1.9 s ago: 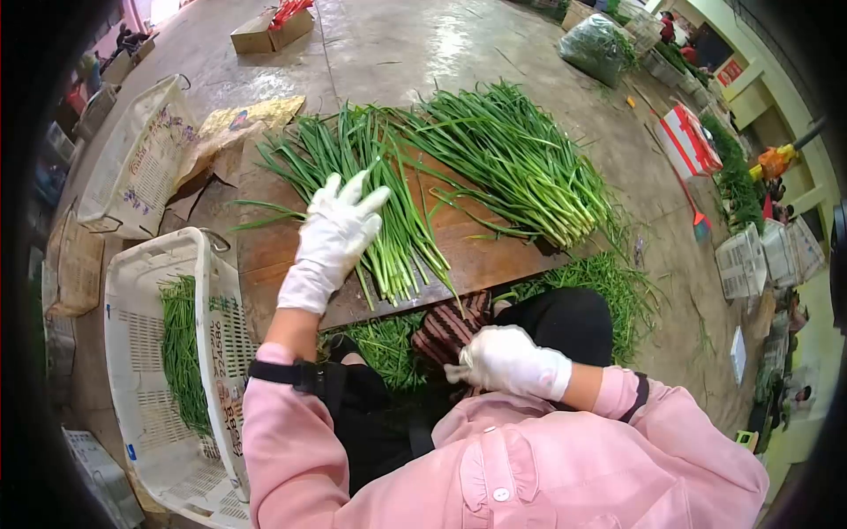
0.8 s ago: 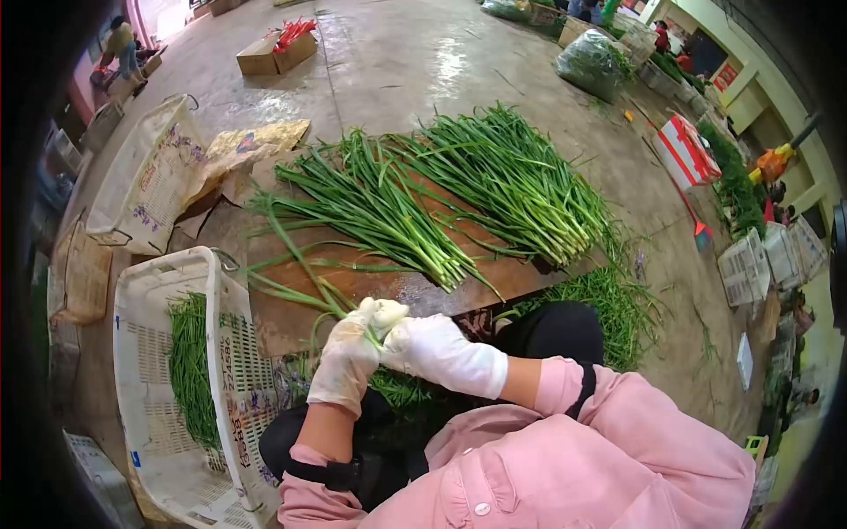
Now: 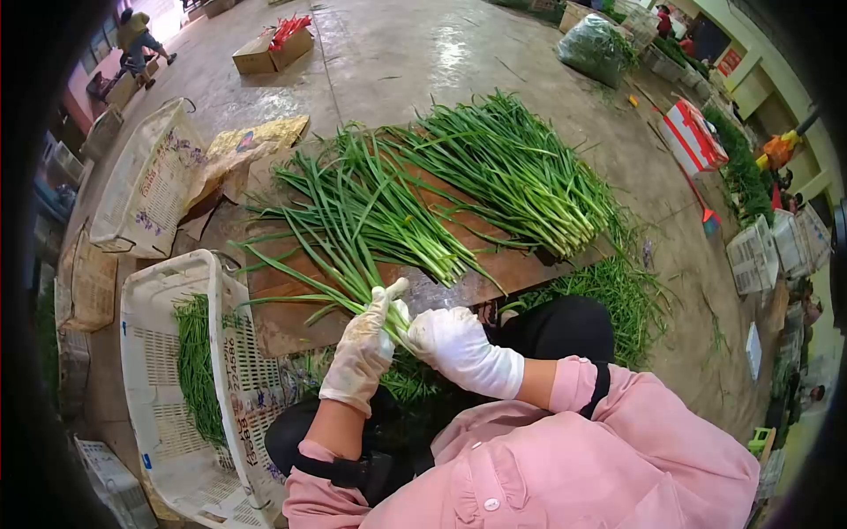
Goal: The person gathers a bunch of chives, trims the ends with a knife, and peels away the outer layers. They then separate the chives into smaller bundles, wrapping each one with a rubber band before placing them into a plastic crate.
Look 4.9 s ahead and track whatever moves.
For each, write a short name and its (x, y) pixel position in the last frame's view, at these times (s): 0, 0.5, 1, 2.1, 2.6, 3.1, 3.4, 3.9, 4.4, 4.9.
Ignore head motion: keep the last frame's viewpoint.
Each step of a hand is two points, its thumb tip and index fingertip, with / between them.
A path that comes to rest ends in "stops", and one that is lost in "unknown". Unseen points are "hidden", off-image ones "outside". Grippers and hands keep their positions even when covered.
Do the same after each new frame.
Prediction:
bunch of green chives: (339, 280) (336, 290) (324, 293) (339, 290) (347, 292) (355, 292) (347, 293) (314, 295) (289, 288) (299, 305)
left hand: (379, 293)/(403, 289) (381, 297)/(389, 272) (376, 300)/(397, 286) (385, 296)/(406, 286) (397, 303)/(420, 296) (404, 305)/(429, 299) (384, 296)/(406, 290) (356, 298)/(380, 291) (343, 280)/(370, 265) (376, 292)/(399, 276)
right hand: (420, 334)/(425, 334) (414, 355)/(429, 353) (421, 270)/(442, 271) (429, 312)/(442, 317) (429, 334)/(447, 357) (414, 315)/(409, 331) (441, 339)/(441, 352) (395, 304)/(408, 237) (385, 300)/(387, 285) (388, 363)/(408, 369)

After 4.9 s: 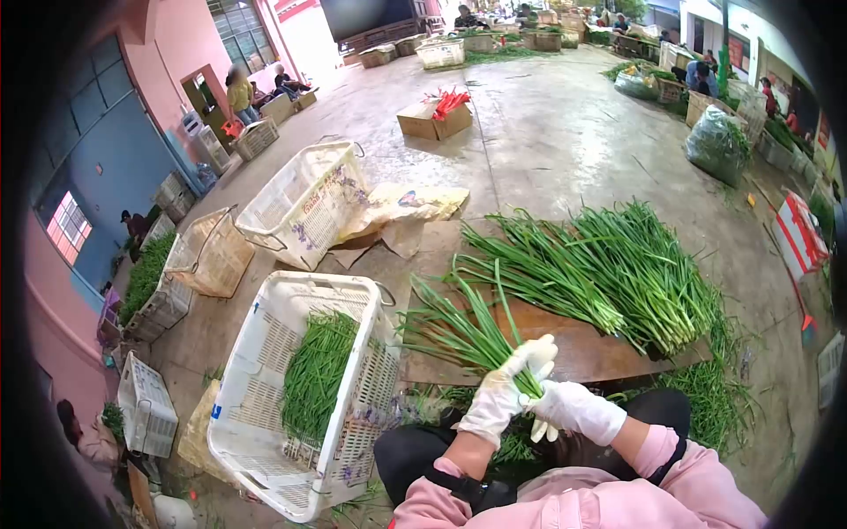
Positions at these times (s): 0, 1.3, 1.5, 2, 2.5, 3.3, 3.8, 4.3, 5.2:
bunch of green chives: (479, 337) (474, 290) (462, 287) (484, 296) (527, 338) (527, 338) (527, 338) (486, 304) (489, 304)
left hand: (524, 348)/(542, 342) (488, 290)/(501, 284) (477, 287)/(484, 292) (493, 309)/(443, 290) (612, 401)/(598, 398) (555, 333)/(569, 309) (452, 337)/(459, 334) (505, 334)/(460, 323) (526, 331)/(526, 340)
right hand: (519, 400)/(529, 411) (509, 375)/(523, 313) (484, 357)/(477, 372) (519, 350)/(524, 339) (600, 322)/(564, 315) (524, 440)/(539, 417) (548, 391)/(557, 393) (488, 379)/(499, 368) (565, 357)/(577, 344)

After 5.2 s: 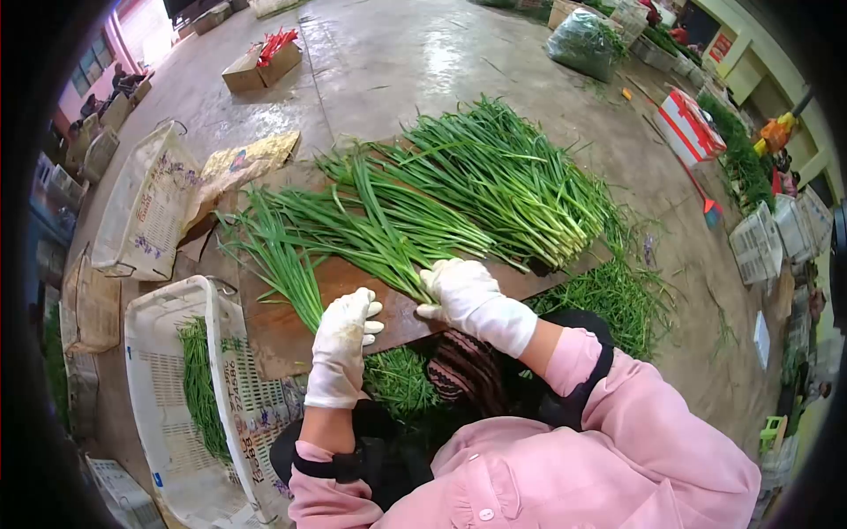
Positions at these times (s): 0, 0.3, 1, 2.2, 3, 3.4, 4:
bunch of green chives: (371, 245) (370, 245) (348, 266) (378, 262) (387, 271) (381, 273) (367, 273)
left hand: (364, 290)/(371, 296) (363, 296)/(367, 299) (395, 307)/(400, 296) (416, 330)/(422, 317) (400, 301)/(429, 289) (393, 279)/(410, 270) (390, 276)/(396, 265)
right hand: (427, 303)/(438, 282) (418, 288)/(448, 295) (399, 291)/(427, 290) (387, 298)/(388, 290) (396, 330)/(406, 343) (412, 351)/(419, 370) (436, 376)/(431, 344)

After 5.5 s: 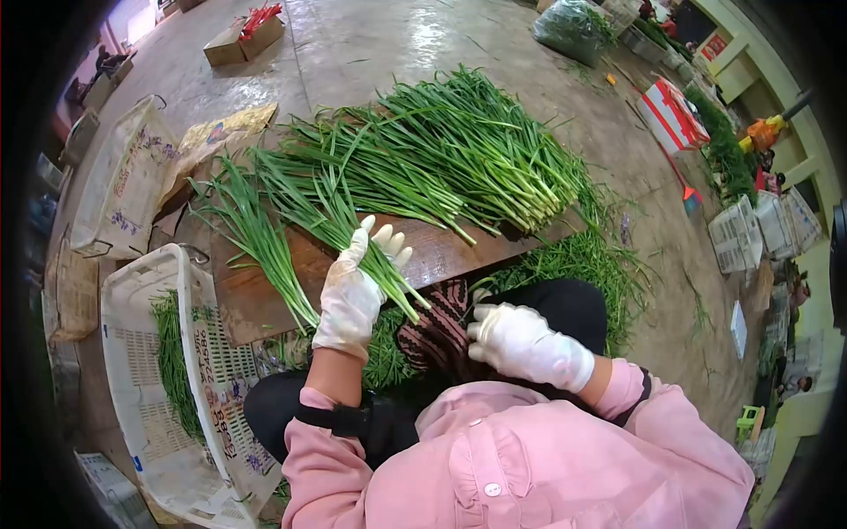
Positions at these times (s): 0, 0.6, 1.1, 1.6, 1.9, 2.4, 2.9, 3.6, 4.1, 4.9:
bunch of green chives: (341, 234) (345, 235) (337, 251) (201, 278) (242, 253) (249, 218) hidden hidden hidden hidden
bunch of green chives: hidden hidden hidden hidden hidden hidden (324, 264) (301, 243) (320, 246) (331, 215)
left hand: (361, 233)/(371, 221) (365, 246)/(388, 232) (380, 281)/(381, 284) (231, 292)/(235, 270) (255, 255)/(250, 258) (289, 233)/(234, 231) (375, 269)/(386, 260) (335, 263)/(350, 255) (351, 255)/(371, 254) (364, 270)/(393, 249)
right hand: (478, 350)/(483, 344) (375, 305)/(389, 317) (412, 339)/(422, 340) (405, 218)/(426, 173) (401, 215)/(424, 179) (441, 192)/(465, 209) (382, 318)/(401, 308) (378, 270)/(413, 247) (396, 256)/(407, 259) (432, 231)/(439, 251)

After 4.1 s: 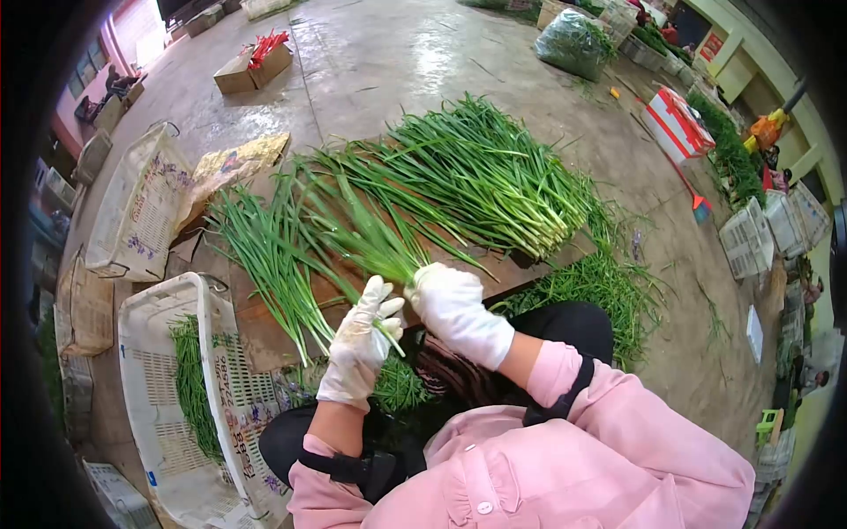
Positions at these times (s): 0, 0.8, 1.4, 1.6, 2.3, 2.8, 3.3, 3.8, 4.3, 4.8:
bunch of green chives: (337, 280) (348, 254) (366, 277) (377, 285) (413, 306) (394, 300) (384, 291) (395, 282) (395, 286) (376, 275)
yellowed chive leaf: hidden hidden hidden hidden (453, 291) (595, 257) (534, 270) hidden hidden hidden
left hand: (368, 289)/(387, 287) (380, 305)/(407, 284) (380, 322)/(420, 322) (390, 338)/(433, 335) (433, 355)/(436, 336) (413, 343)/(422, 330) (396, 314)/(428, 297) (412, 307)/(439, 296) (416, 308)/(430, 290) (391, 293)/(410, 276)
right hand: (411, 289)/(422, 291) (445, 264)/(452, 283) (397, 316)/(394, 273) (400, 314)/(397, 302) (468, 276)/(477, 279) (637, 251)/(644, 235) (555, 279)/(563, 271) (422, 341)/(424, 331) (436, 354)/(458, 351) (656, 283)/(670, 263)

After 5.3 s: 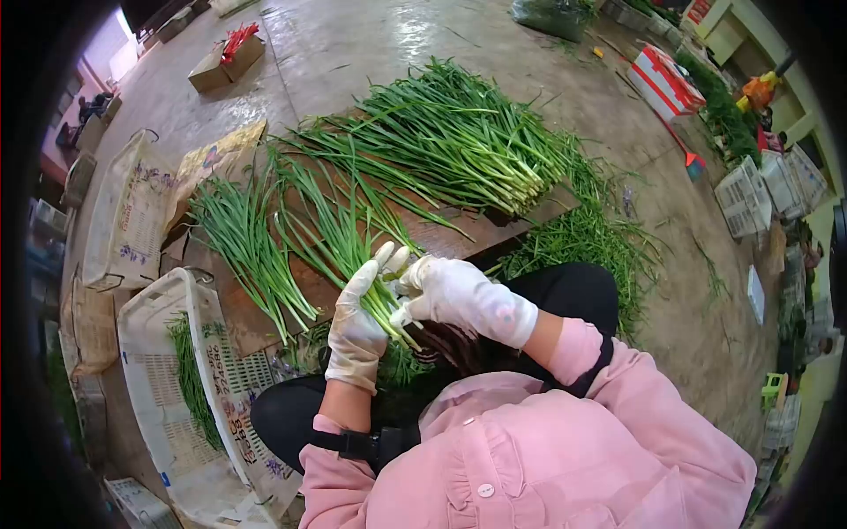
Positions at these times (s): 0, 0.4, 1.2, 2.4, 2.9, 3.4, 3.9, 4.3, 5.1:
bunch of green chives: (347, 251) (338, 265) (359, 251) (328, 226) (341, 270) (336, 277) (345, 245) (349, 257) (353, 250)
left hand: (366, 264)/(390, 245) (353, 276)/(381, 256) (385, 270)/(407, 256) (354, 227)/(367, 215) (393, 311)/(403, 297) (370, 324)/(381, 310) (386, 331)/(384, 305) (374, 308)/(381, 291) (378, 300)/(381, 284)
right hand: (401, 317)/(408, 293) (398, 298)/(395, 265) (448, 296)/(462, 280) (389, 313)/(397, 295) (418, 346)/(421, 333) (400, 333)/(411, 294) (339, 304)/(332, 295) (388, 258)/(397, 281) (424, 205)/(423, 193)

